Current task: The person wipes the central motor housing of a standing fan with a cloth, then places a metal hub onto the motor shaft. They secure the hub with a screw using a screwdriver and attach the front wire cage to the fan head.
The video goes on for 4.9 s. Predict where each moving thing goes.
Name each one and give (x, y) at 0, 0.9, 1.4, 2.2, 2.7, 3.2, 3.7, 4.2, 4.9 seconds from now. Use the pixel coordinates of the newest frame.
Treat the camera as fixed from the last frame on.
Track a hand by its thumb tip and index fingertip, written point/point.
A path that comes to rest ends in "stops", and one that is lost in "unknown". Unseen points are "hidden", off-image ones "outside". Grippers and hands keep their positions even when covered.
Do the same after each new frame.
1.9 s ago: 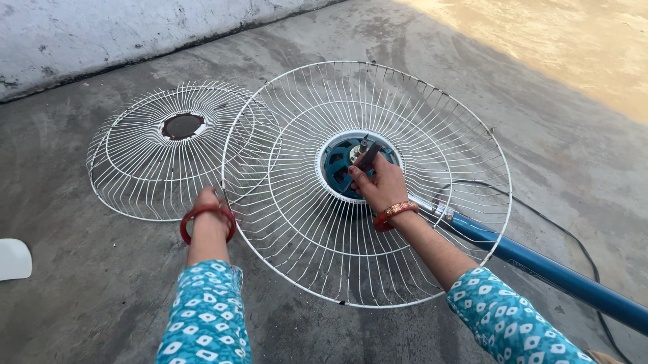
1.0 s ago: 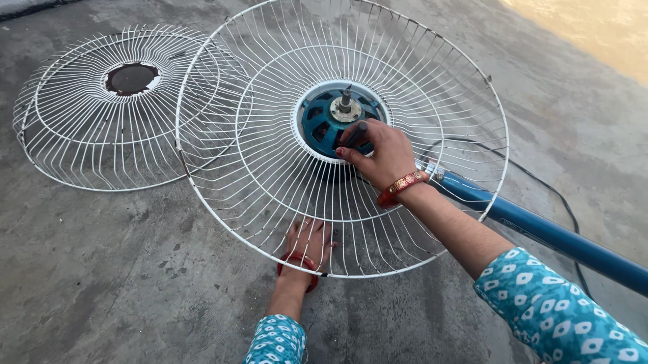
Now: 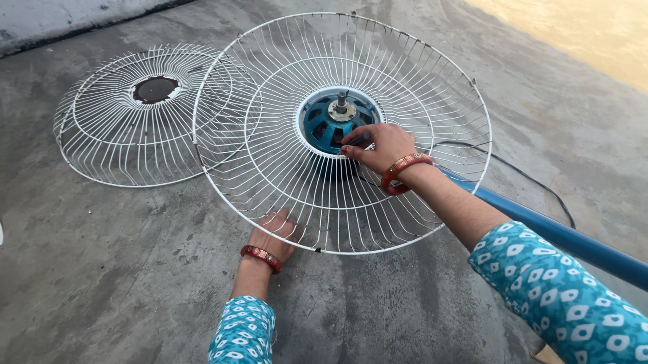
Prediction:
dark-handled screwdriver: (356, 143) (343, 144) (352, 118) (377, 111) (372, 111) (374, 111) (374, 113) (372, 109) (374, 107)
left hand: (291, 234)/(291, 226) (223, 159)/(224, 150) (301, 125)/(298, 123) (332, 127)/(330, 123) (336, 121)/(330, 101) (340, 119)/(332, 102) (337, 119)/(333, 113) (340, 122)/(334, 110) (340, 126)/(337, 115)
right hand: (345, 152)/(349, 147) (331, 150)/(334, 149) (336, 117)/(351, 123) (366, 99)/(368, 121) (359, 100)/(362, 122) (361, 104)/(363, 125) (361, 105)/(367, 129) (358, 104)/(365, 128) (367, 107)/(362, 112)

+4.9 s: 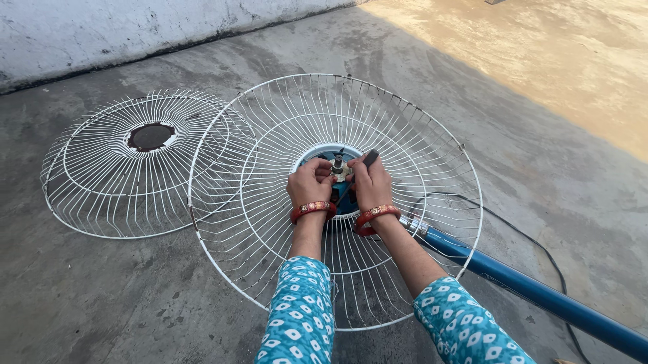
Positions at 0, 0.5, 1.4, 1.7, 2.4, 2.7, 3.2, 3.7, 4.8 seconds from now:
dark-handled screwdriver: (367, 162) (368, 163) (366, 166) (367, 169) (368, 176) (370, 175) (368, 173) (366, 172) (359, 177)
small metal screw: hidden hidden (332, 166) (334, 180) (336, 178) (337, 177) (334, 175) stops
right hand: (360, 162)/(355, 166) (354, 171)/(357, 166) (339, 166)/(336, 176) (341, 181)/(343, 187) (342, 178)/(340, 181) (343, 175)/(342, 179) (341, 177)/(341, 175) stops

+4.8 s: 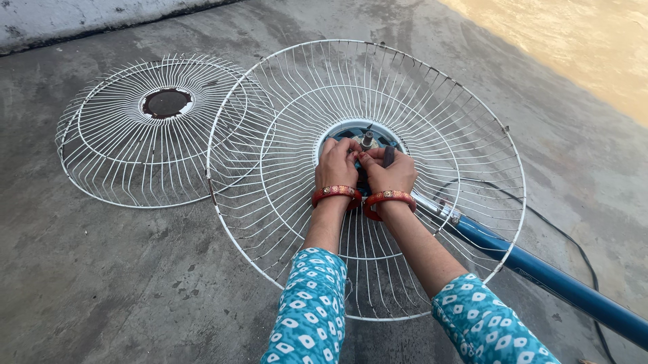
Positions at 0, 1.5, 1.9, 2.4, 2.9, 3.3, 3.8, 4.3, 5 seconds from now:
dark-handled screwdriver: (388, 158) hidden hidden (357, 169) (356, 186) (358, 186) (356, 185) (356, 184) (350, 183)
left hand: (354, 153)/(356, 150) (343, 138)/(338, 145) (350, 127)/(348, 165) (360, 168)/(355, 184) (359, 187)/(353, 188) (363, 186)/(355, 181) (357, 189)/(353, 184) (358, 188)/(356, 185) (351, 184)/(349, 180)
right hand: (364, 156)/(367, 157) (398, 151)/(394, 153) (432, 129)/(417, 148) (366, 186)/(361, 187) (359, 211)/(361, 205) (361, 208)/(363, 201) (359, 206)/(360, 201) (359, 208)/(362, 201) (352, 211)/(351, 199)

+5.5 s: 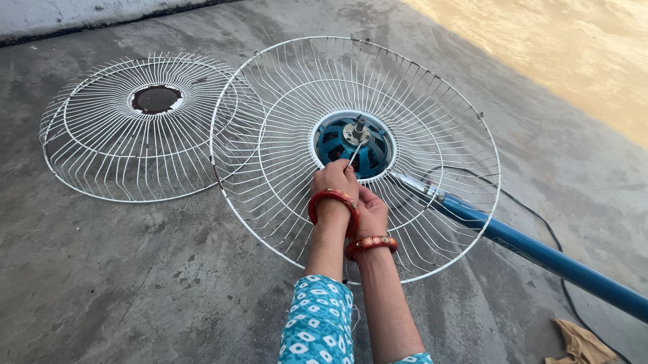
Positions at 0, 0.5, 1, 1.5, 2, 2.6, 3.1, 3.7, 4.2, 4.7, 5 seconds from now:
dark-handled screwdriver: (350, 164) (349, 164) (346, 164) (345, 166) (345, 166) (346, 165) (347, 172) (375, 168) (386, 170) stops
left hand: (350, 167)/(349, 165) (346, 168)/(349, 170) (346, 168)/(347, 171) (345, 169)/(344, 167) (344, 169)/(345, 173) (344, 168)/(344, 174) (343, 170)/(342, 185) (364, 177)/(362, 191) (358, 190)/(356, 194) (354, 195)/(354, 195) (348, 195)/(352, 197)
right hand: (349, 188)/(347, 183) (348, 194)/(349, 184) (346, 194)/(345, 183) (346, 194)/(344, 185) (345, 195)/(344, 184) (345, 194)/(345, 182) (344, 192)/(351, 183) (385, 185)/(389, 177) (390, 184)/(399, 178) stops

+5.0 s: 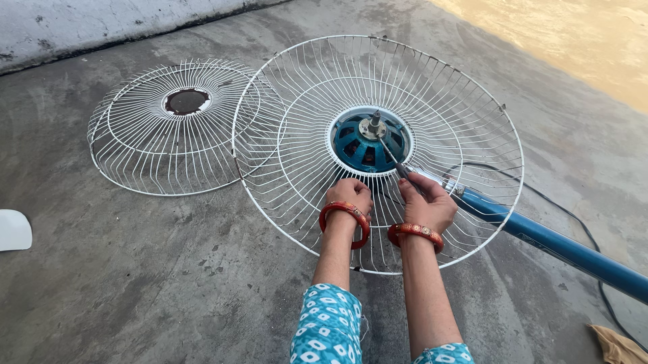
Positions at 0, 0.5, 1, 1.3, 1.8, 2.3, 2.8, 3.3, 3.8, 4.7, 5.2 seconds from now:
dark-handled screwdriver: (399, 167) (392, 168) (383, 167) (385, 166) (386, 163) (399, 167) (410, 181) (409, 190) (429, 172) (423, 198) (422, 202)
blue standing fan with white rear cage: (371, 141) (371, 141) (371, 141) (371, 141) (371, 141) (371, 141) (374, 142) (370, 143) (371, 139) (368, 149) (363, 169)
left hand: (363, 190)/(368, 193) (361, 191)/(366, 194) (362, 193)/(366, 196) (362, 188)/(365, 192) (382, 161)/(384, 170) (364, 171)/(367, 171) (331, 164)/(335, 162) (328, 172)/(332, 169) (342, 169)/(345, 165) (345, 186)/(346, 188) (337, 202)/(341, 205)
right hand: (404, 183)/(412, 173) (396, 177)/(400, 178) (385, 176)/(391, 178) (386, 175)/(393, 178) (388, 172)/(394, 178) (402, 177)/(406, 181) (415, 187)/(420, 180) (406, 198)/(417, 186) (446, 166)/(448, 171) (446, 189)/(446, 190) (442, 193)/(441, 197)

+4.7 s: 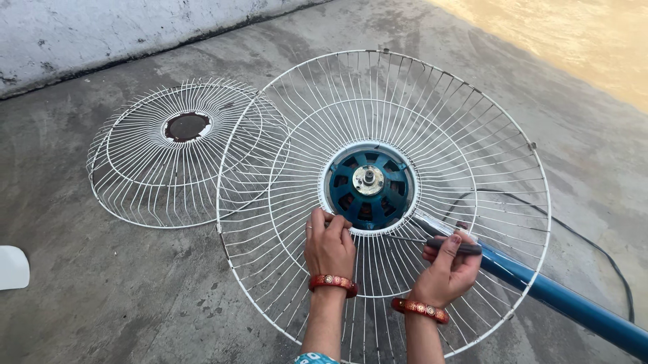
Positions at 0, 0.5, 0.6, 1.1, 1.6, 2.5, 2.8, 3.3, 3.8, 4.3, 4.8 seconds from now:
dark-handled screwdriver: (430, 242) (430, 243) (429, 245) (428, 247) (433, 236) (437, 221) (433, 230) (432, 229) (431, 232) stops
blue standing fan with white rear cage: (369, 187) (365, 204) (364, 206) (360, 209) (359, 208) (362, 194) (361, 198) (358, 197) (357, 197) stops
left hand: (344, 226)/(346, 229) (337, 239)/(341, 242) (336, 241)/(340, 244) (332, 251)/(339, 247) (345, 265)/(347, 249) (345, 242)/(347, 234) (342, 241)/(344, 240) (339, 242)/(343, 241) (337, 244)/(342, 243) stops
right hand: (457, 235)/(457, 233) (453, 236)/(451, 238) (452, 235)/(451, 238) (452, 235)/(451, 239) (457, 222)/(456, 230) (460, 207)/(458, 215) (454, 215)/(452, 223) (450, 215)/(450, 220) (447, 217)/(449, 226) stops

